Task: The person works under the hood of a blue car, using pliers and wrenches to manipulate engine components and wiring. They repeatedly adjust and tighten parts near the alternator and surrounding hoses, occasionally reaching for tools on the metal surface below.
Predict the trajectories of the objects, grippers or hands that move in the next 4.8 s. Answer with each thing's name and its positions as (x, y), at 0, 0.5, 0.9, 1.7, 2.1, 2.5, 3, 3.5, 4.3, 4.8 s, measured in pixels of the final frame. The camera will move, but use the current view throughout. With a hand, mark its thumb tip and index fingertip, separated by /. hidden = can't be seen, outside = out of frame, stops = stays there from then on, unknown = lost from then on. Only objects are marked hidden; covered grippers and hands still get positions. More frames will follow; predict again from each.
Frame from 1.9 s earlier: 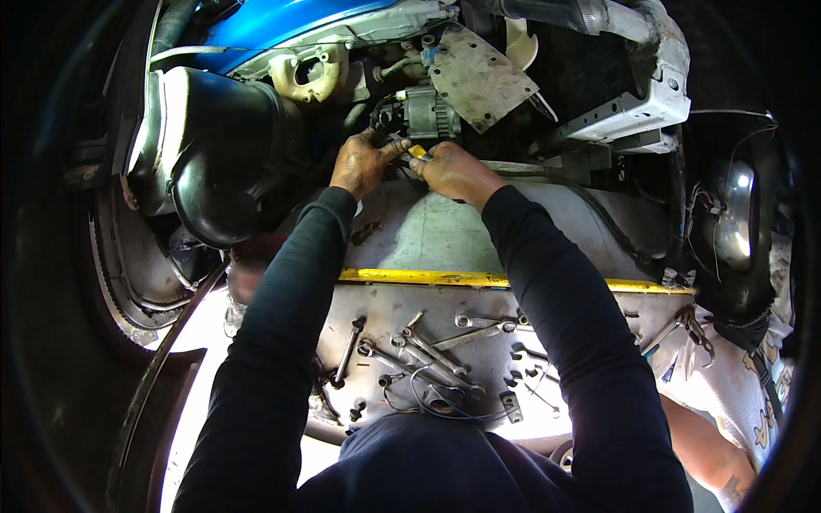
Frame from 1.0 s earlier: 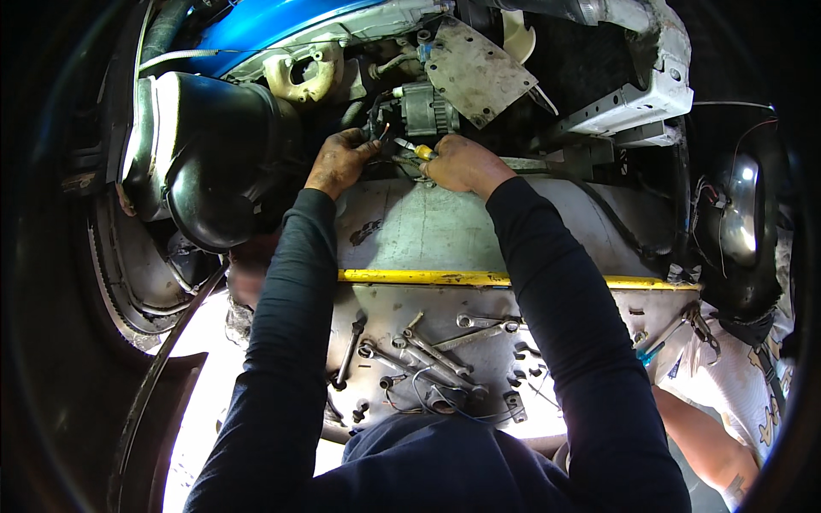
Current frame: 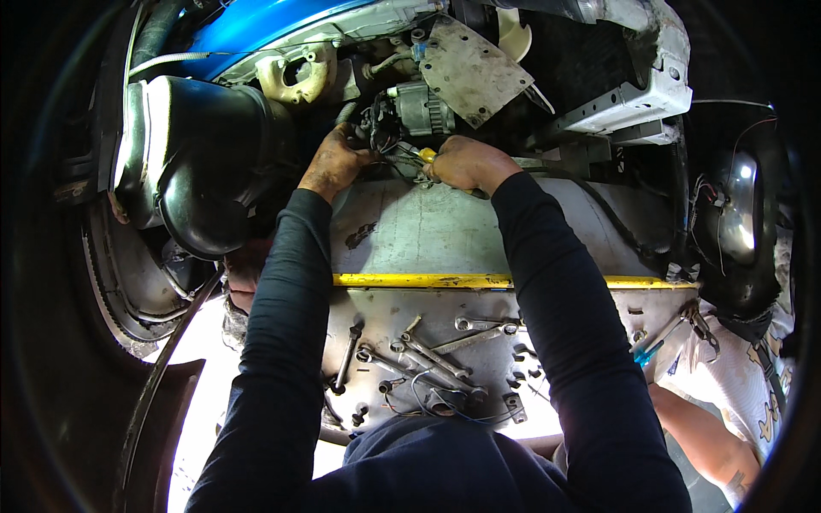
yellow-handled pliers: (428, 156) (429, 159) (426, 148) (430, 149) (429, 149) (436, 155) (451, 185) stops
alternator wiring bundle: (381, 146) (381, 147) (381, 142) (383, 146) (384, 146) (391, 147) (406, 152) (409, 152) (404, 153) (401, 151)
left hand: (378, 155)/(367, 130) (376, 153)/(372, 133) (377, 153)/(376, 130) (377, 153)/(379, 134) (375, 154)/(376, 134) (390, 157)/(387, 137) (413, 160)/(414, 151) (409, 158)/(409, 154) (409, 164)/(410, 152) (397, 157)/(391, 141)
right hand: (426, 173)/(445, 172) (422, 167)/(443, 172) (418, 166)/(441, 152) (424, 165)/(447, 161) (419, 169)/(444, 158) (421, 168)/(449, 175) (439, 173)/(449, 190) (443, 182)/(446, 196) (436, 178)/(440, 196) (427, 192)/(442, 206)

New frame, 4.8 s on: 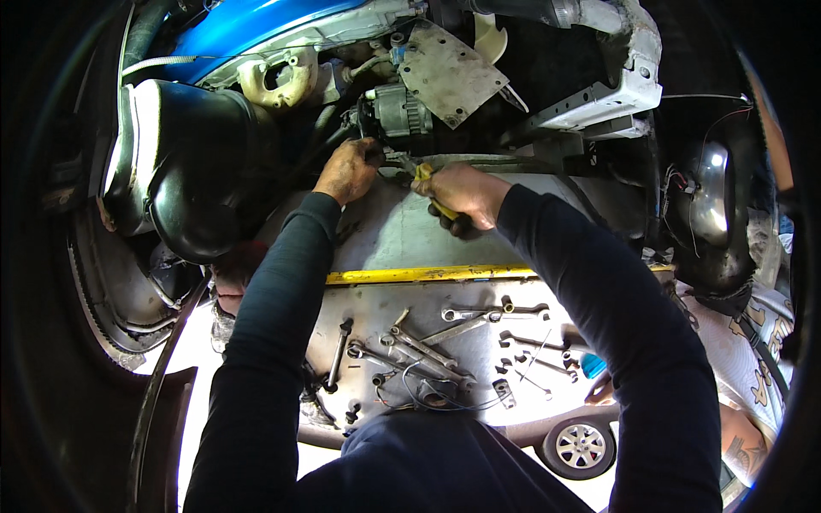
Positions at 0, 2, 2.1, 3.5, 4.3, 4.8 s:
yellow-handled pliers: (427, 182) (400, 158) (400, 158) (450, 275) (448, 356) (448, 356)
alternator wiring bundle: (380, 153) (368, 145) stops
left hand: (377, 158)/(370, 142) (388, 141)/(377, 147) (388, 141)/(377, 147) (364, 151)/(355, 137) (363, 155)/(368, 152) (363, 148)/(364, 143)
right hand: (408, 190)/(422, 204) (390, 171)/(411, 171) (389, 172)/(411, 172) (464, 304)/(468, 281) (438, 222)/(420, 208) (392, 149)/(375, 135)

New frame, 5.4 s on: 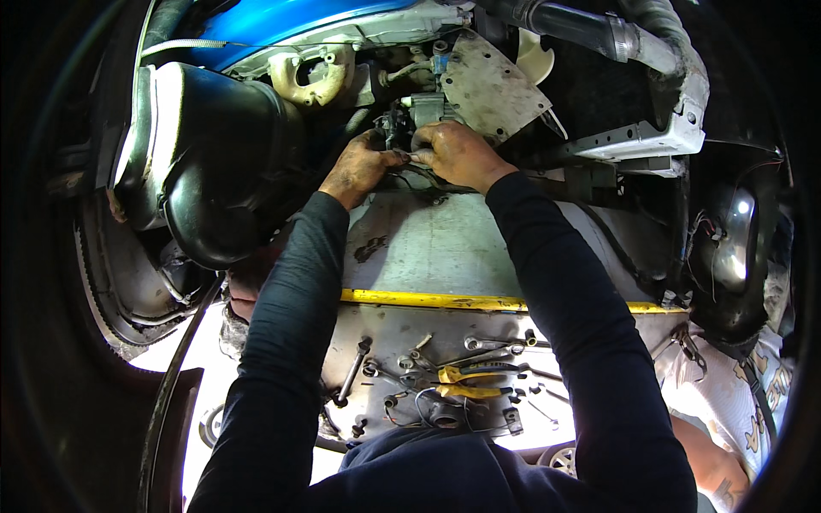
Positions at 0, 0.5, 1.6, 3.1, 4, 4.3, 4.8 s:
right hand: (417, 156)/(418, 143) (417, 154)/(420, 146) (402, 167)/(406, 160) (408, 149)/(414, 148) (408, 150)/(416, 144) (409, 151)/(417, 148) (411, 153)/(420, 157)

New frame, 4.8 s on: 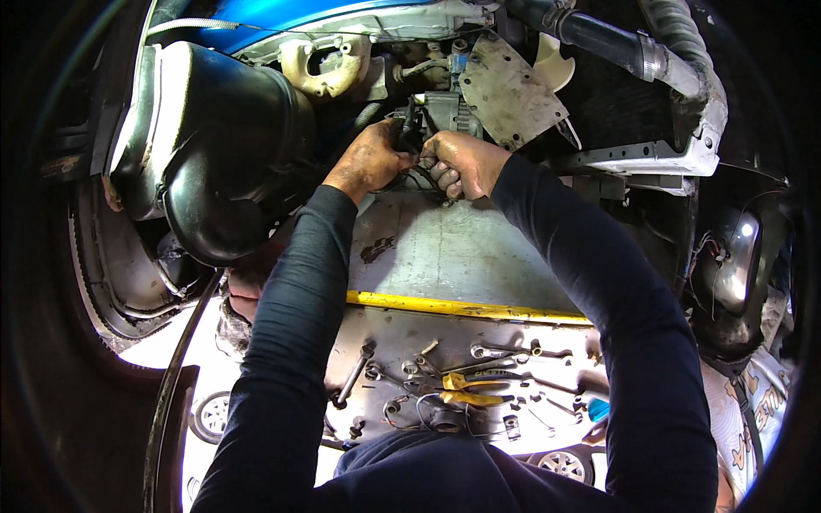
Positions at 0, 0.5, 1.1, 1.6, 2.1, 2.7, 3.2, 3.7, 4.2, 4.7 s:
right hand: (422, 153)/(431, 157) (436, 160)/(429, 141) (429, 159)/(423, 153) (423, 160)/(422, 153) (422, 151)/(417, 160) (431, 160)/(424, 155) (439, 143)/(427, 130) (422, 148)/(421, 155) (437, 157)/(430, 147) (427, 150)/(426, 160)

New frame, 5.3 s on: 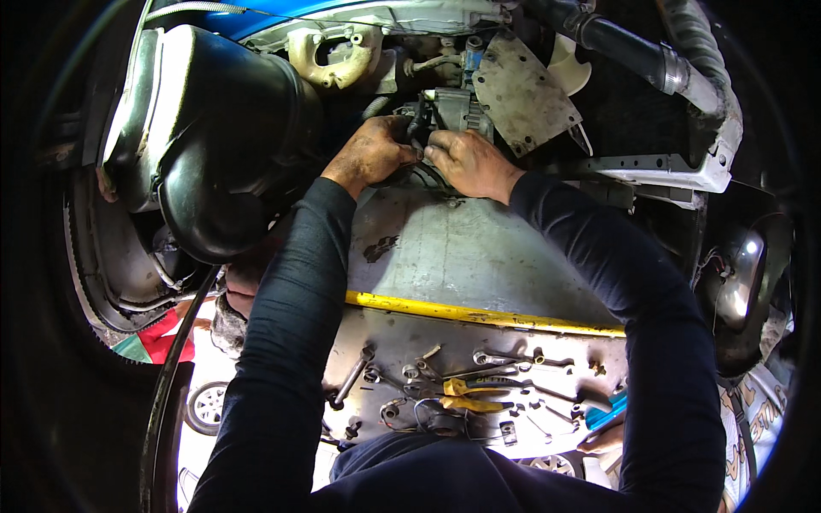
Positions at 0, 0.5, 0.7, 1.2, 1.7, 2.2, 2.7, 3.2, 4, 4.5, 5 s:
alternator wiring bundle: (419, 150) (422, 149) (419, 149) (421, 148) (417, 148) (419, 152) (410, 149) (407, 141) (419, 165) (426, 161) (433, 162)
left hand: (416, 156)/(414, 137) (415, 152)/(413, 135) (414, 154)/(413, 137) (415, 153)/(413, 136) (411, 154)/(409, 131) (416, 168)/(395, 136) (391, 155)/(386, 131) (399, 142)/(375, 145) (415, 159)/(431, 162) (430, 163)/(442, 158) (438, 158)/(447, 158)
right hand: (428, 152)/(431, 150) (444, 153)/(438, 142) (438, 155)/(433, 148) (435, 143)/(438, 150) (431, 157)/(434, 154) (438, 149)/(428, 142) (422, 138)/(425, 139) (411, 143)/(415, 140) (425, 150)/(422, 153) (426, 146)/(429, 152) (434, 145)/(440, 150)

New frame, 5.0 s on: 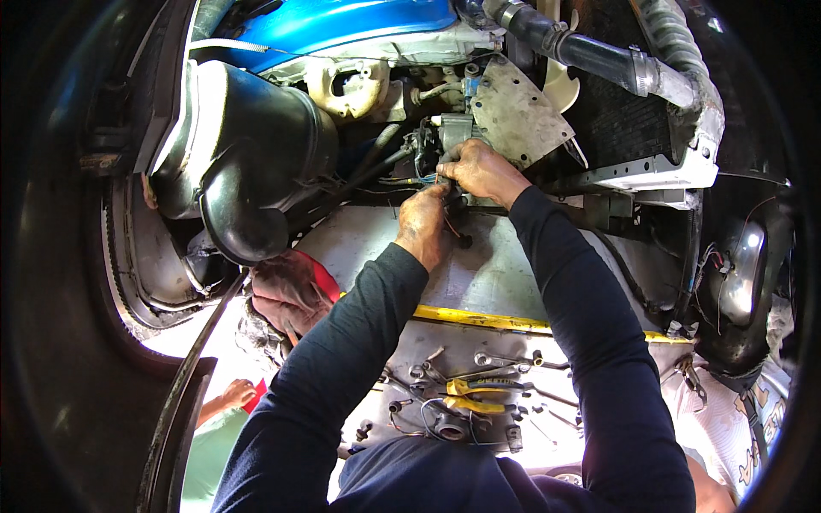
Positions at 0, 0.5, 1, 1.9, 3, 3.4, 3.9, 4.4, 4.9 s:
alternator wiring bundle: (440, 183) (424, 166) (427, 150) (428, 148) (426, 155) (416, 150) stops
roll of black electrical tape: (450, 427) (450, 427) (450, 427) (450, 427) (450, 427) (450, 427) (451, 424) (464, 358) (531, 331)
left hand: (443, 179)/(453, 179) (428, 177)/(407, 163) (404, 150)/(403, 147) (424, 161)/(421, 142) (413, 167)/(414, 156) (415, 147)/(410, 135) (413, 147)/(403, 132) (417, 159)/(409, 146) (416, 160)/(408, 141)
right hand: (440, 168)/(446, 172) (430, 153)/(439, 156) (427, 155)/(430, 151) (431, 147)/(451, 154) (436, 149)/(431, 154) (485, 303)/(468, 273) (463, 443)/(462, 437) (473, 395)/(476, 362) (529, 391)/(533, 361)

